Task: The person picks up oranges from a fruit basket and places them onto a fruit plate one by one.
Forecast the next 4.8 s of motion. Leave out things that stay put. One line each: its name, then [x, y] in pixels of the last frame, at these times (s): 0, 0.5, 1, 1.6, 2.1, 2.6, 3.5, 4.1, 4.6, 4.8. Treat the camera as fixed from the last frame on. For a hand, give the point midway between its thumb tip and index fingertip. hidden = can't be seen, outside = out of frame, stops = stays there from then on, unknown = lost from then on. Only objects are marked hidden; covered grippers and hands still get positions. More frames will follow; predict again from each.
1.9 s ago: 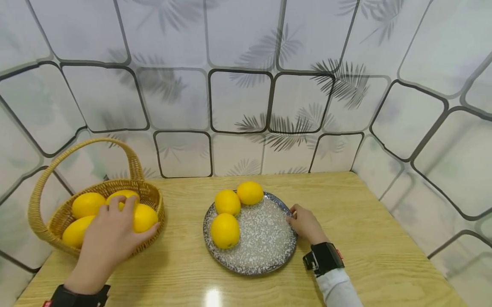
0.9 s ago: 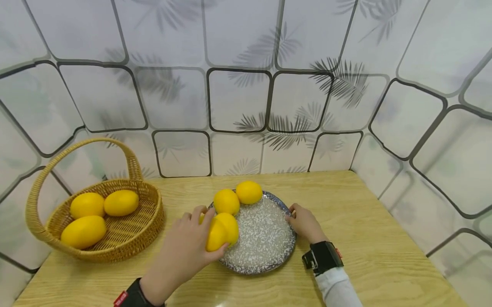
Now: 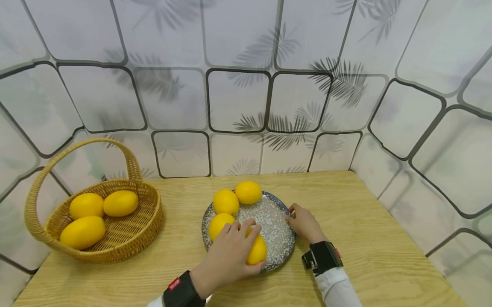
left hand: [263, 245] [262, 249] [263, 248] [261, 245] [260, 249] [248, 237] [190, 195] [154, 180] [133, 188] [133, 192]

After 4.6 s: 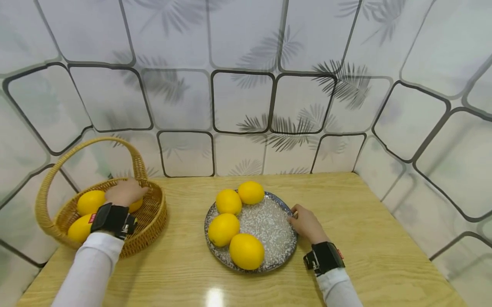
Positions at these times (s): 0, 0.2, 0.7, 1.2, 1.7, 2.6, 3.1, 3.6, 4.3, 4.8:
yellow orange: [128, 201] [128, 201] [133, 204] [136, 205] [137, 205] [172, 179] [217, 186] [254, 199] [257, 214] [256, 217]
left hand: [138, 186] [138, 190] [139, 197] [142, 197] [144, 195] [177, 178] [222, 187] [257, 201] [263, 216] [263, 216]

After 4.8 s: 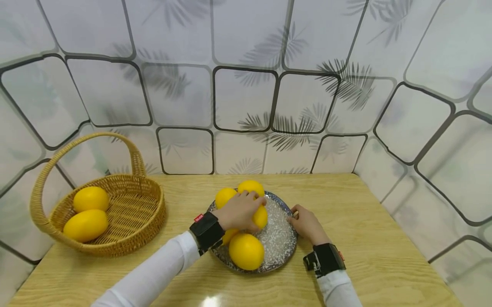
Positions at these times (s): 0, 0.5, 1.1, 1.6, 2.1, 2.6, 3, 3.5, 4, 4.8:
yellow orange: [91, 200] [91, 200] [91, 200] [91, 200] [91, 200] [91, 200] [91, 200] [91, 200] [88, 200] [121, 190]
left hand: [263, 217] [263, 215] [264, 213] [259, 208] [245, 198] [216, 186] [178, 172] [127, 180] [114, 184] [127, 188]

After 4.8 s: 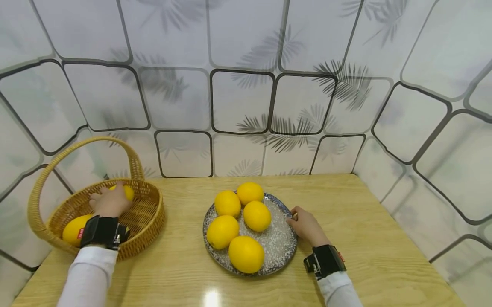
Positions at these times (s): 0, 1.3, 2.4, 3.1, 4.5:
yellow orange: [120, 194] [134, 194] [142, 180] [190, 185] [257, 222]
left hand: [126, 192] [140, 193] [149, 179] [198, 187] [262, 226]

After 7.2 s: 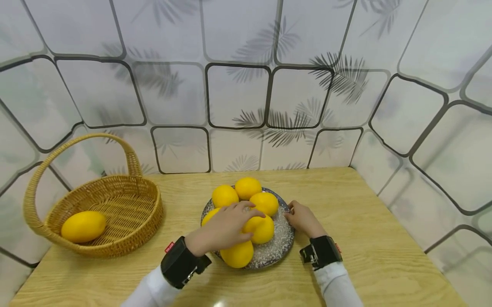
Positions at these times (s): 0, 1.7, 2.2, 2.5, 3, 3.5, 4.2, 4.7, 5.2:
oval yellow orange: [84, 227] [84, 227] [83, 226] [93, 224] [113, 219] [126, 216] [143, 199] [185, 197] [230, 201]
left hand: [258, 225] [118, 210] [102, 216] [102, 216] [122, 214] [136, 210] [155, 197] [196, 196] [241, 202]

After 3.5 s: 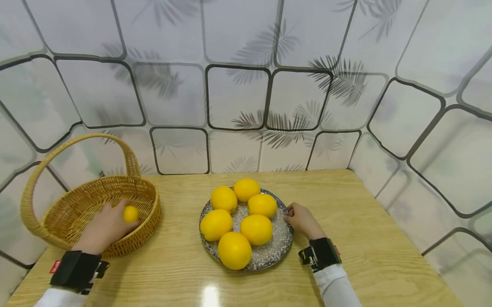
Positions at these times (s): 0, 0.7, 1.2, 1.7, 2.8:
oval yellow orange: [124, 217] [142, 200] [184, 198] [230, 202] [246, 218]
left hand: [134, 211] [153, 197] [195, 197] [240, 203] [257, 213]

